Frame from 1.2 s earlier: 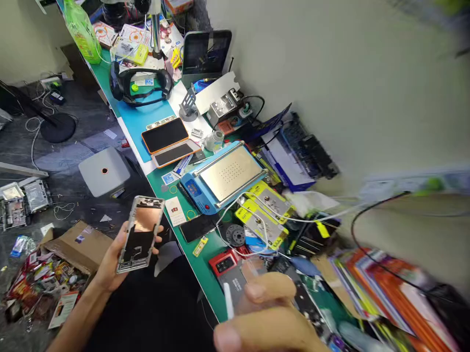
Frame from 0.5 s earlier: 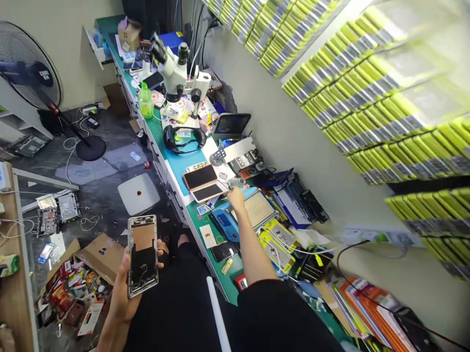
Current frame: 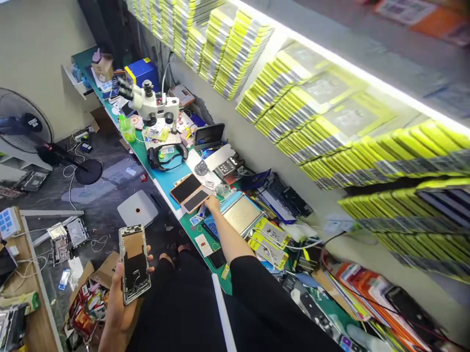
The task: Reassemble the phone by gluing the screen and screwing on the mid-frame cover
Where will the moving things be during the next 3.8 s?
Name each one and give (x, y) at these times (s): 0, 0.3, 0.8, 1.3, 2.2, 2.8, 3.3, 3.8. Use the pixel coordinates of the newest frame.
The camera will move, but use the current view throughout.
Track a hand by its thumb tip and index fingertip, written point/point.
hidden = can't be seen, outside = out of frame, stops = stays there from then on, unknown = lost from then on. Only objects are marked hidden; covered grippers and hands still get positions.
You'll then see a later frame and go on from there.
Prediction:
open phone mid-frame with copper patch: (134, 262) (145, 233) (178, 215) (254, 253) (286, 289) (299, 303) (294, 293) (278, 277)
white glue tube with blue lettering: (205, 207) (210, 194) (230, 280) (237, 293) (235, 271) (230, 271) (226, 270) (224, 271)
left hand: (123, 260)/(136, 247) (135, 227)/(147, 221) (177, 207)/(184, 206) (268, 253)/(254, 240) (297, 283)/(283, 275) (302, 294)/(293, 291) (298, 285)/(292, 283) (285, 272)/(282, 267)
right hand: (202, 194)/(207, 193) (213, 185)/(218, 186) (248, 267)/(248, 264) (265, 295)/(261, 289) (253, 260)/(249, 256) unknown

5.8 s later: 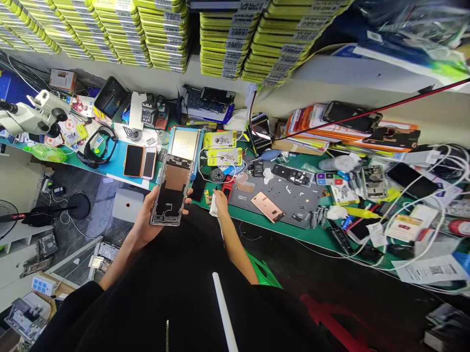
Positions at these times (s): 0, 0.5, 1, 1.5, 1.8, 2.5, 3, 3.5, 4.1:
open phone mid-frame with copper patch: (172, 190) (171, 191) (174, 196) (163, 199) (160, 202) (163, 214) stops
white glue tube with blue lettering: hidden (221, 207) (236, 220) (212, 237) (238, 248) (209, 234) (202, 235) (199, 236) (197, 235)
left hand: (161, 184)/(183, 181) (160, 185)/(182, 182) (160, 191)/(185, 191) (142, 195)/(173, 199) (141, 197)/(176, 199) (145, 214)/(173, 210) (144, 215)/(162, 222) stops

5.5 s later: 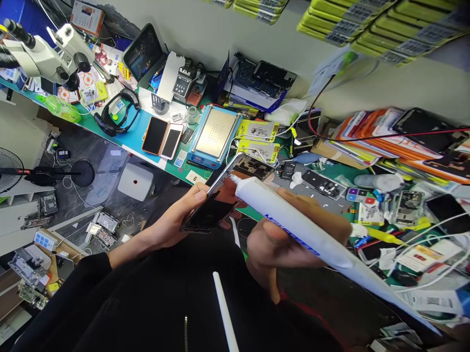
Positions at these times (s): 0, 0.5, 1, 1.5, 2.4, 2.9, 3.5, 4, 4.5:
open phone mid-frame with copper patch: (220, 194) (225, 192) (230, 191) (231, 189) (227, 191) (226, 189) (223, 188) hidden hidden
white glue tube with blue lettering: (317, 240) (319, 240) (324, 240) (320, 237) (307, 238) (304, 243) (270, 239) (259, 239) (244, 249)
left hand: (209, 190)/(213, 202) (211, 187)/(216, 203) (217, 187)/(223, 200) (217, 185)/(228, 198) (215, 187)/(225, 198) (209, 186)/(228, 202) (201, 187)/(212, 200) unknown
right hand: (254, 225)/(294, 199) (259, 228)/(278, 194) (263, 224)/(292, 191) (259, 223)/(281, 194) (253, 226)/(274, 198) (253, 234)/(260, 207) (228, 232)/(243, 207) (223, 233)/(233, 208) (208, 242)/(220, 216)

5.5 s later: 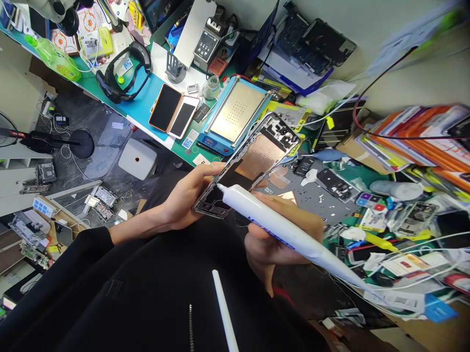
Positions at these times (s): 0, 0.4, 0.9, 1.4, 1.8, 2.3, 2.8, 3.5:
open phone mid-frame with copper patch: (247, 165) (247, 164) (247, 164) (244, 166) (243, 164) (240, 163) (238, 163) (236, 162)
white glue tube with blue lettering: (292, 236) (292, 232) (298, 233) (274, 236) (268, 239) (259, 244) (254, 244) (269, 230)
left hand: (228, 163)/(232, 184) (229, 162)/(234, 187) (230, 163)/(235, 187) (229, 163)/(247, 183) (225, 162)/(247, 173) (224, 160)/(248, 171) (221, 159)/(242, 172) (217, 156)/(242, 169)
right hand: (243, 221)/(267, 197) (246, 222)/(271, 196) (249, 221)/(275, 194) (231, 227)/(246, 206) (222, 232)/(237, 208) (215, 228)/(225, 211) (219, 241)/(220, 214) (234, 229)/(247, 201)

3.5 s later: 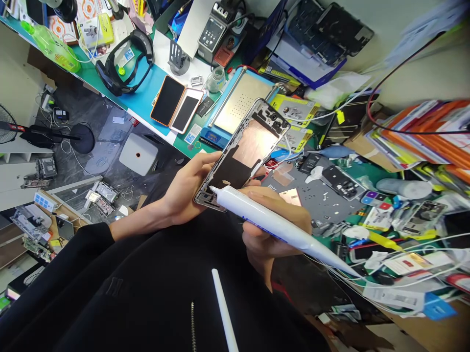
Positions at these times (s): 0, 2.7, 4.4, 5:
open phone mid-frame with copper patch: (242, 155) (234, 150) (232, 146) (234, 145)
white glue tube with blue lettering: (279, 227) (265, 225) (291, 227) (303, 228)
left hand: (222, 149)/(249, 162) (213, 148)/(245, 143) (211, 142)/(240, 141) (211, 138)/(248, 141)
right hand: (240, 225)/(256, 196) (232, 222)/(232, 205) (247, 226)/(254, 208) (257, 224)/(264, 209)

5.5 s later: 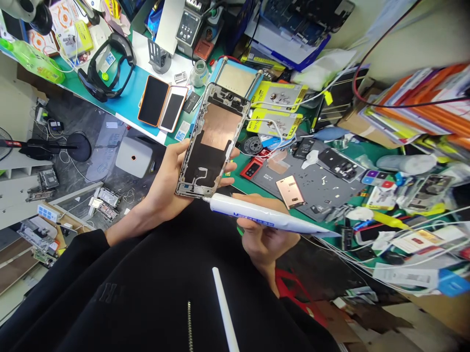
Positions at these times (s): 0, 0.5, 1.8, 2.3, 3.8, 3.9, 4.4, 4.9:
open phone mid-frame with copper patch: (211, 142) (212, 141) (218, 154) (219, 155) (219, 154) (218, 154) (213, 155) (211, 153)
white glue tube with blue lettering: (268, 216) (265, 212) (376, 210) (380, 194) (348, 211) (346, 214) (326, 216) (308, 223)
left hand: (191, 137)/(228, 141) (192, 137)/(229, 144) (199, 139)/(238, 157) (195, 138)/(242, 153) (197, 137)/(234, 153) (197, 139)/(235, 153) (197, 140)/(227, 142) (186, 141)/(221, 140)
right hand: (234, 216)/(236, 203) (225, 213)/(230, 198) (309, 198)/(299, 175) (321, 179)/(295, 167) (284, 198)/(303, 168) (281, 200)/(307, 169) (262, 200)/(284, 175) (251, 207)/(272, 181)

